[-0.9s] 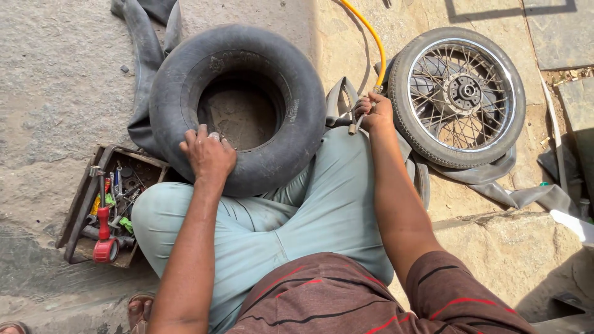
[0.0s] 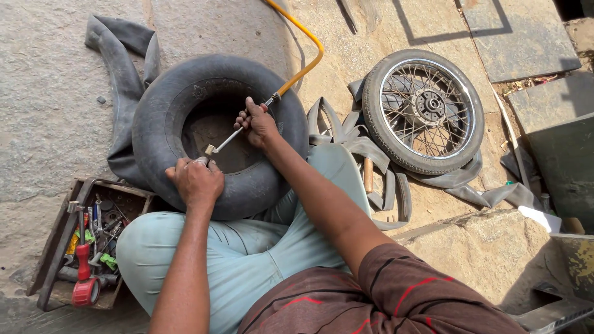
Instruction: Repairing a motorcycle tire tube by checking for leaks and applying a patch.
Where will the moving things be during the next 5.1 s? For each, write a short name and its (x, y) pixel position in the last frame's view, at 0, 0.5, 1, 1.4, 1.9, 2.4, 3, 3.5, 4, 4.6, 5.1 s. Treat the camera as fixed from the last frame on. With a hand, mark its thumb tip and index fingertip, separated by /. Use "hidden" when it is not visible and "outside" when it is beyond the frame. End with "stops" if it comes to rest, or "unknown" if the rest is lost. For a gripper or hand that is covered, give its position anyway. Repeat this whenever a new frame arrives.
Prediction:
air inflator nozzle with yellow hose: (254, 115) (250, 116) (254, 111) (248, 114) (248, 114) (244, 116) (244, 114) (296, 120) (267, 114) (248, 119) (245, 119)
right hand: (246, 96)/(248, 112) (244, 95)/(251, 110) (249, 93)/(255, 107) (244, 93)/(247, 107) (243, 94)/(245, 110) (236, 98)/(244, 113) (235, 99)/(241, 113) (297, 97)/(291, 101) (271, 86)/(271, 103) (247, 96)/(252, 106) (242, 97)/(247, 110)

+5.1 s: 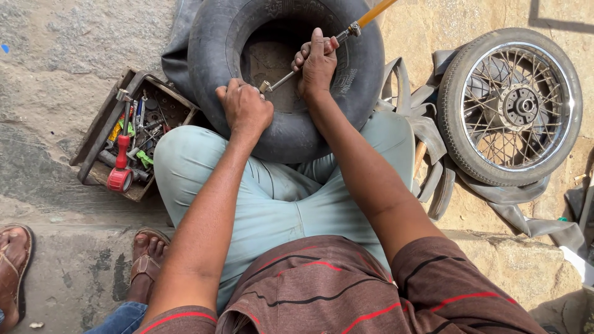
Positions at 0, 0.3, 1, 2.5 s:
inflated black inner tube: (286, 67) (289, 66) (285, 75) (385, 65)
air inflator nozzle with yellow hose: (316, 55) (317, 53) (437, 96) (437, 96)
left hand: (261, 96)/(257, 102) (261, 98)/(259, 103) (270, 104)/(264, 90) (250, 239)/(246, 232)
right hand: (318, 29)/(319, 46) (316, 29)/(318, 46) (375, 108)/(412, 77) (364, 47)/outside

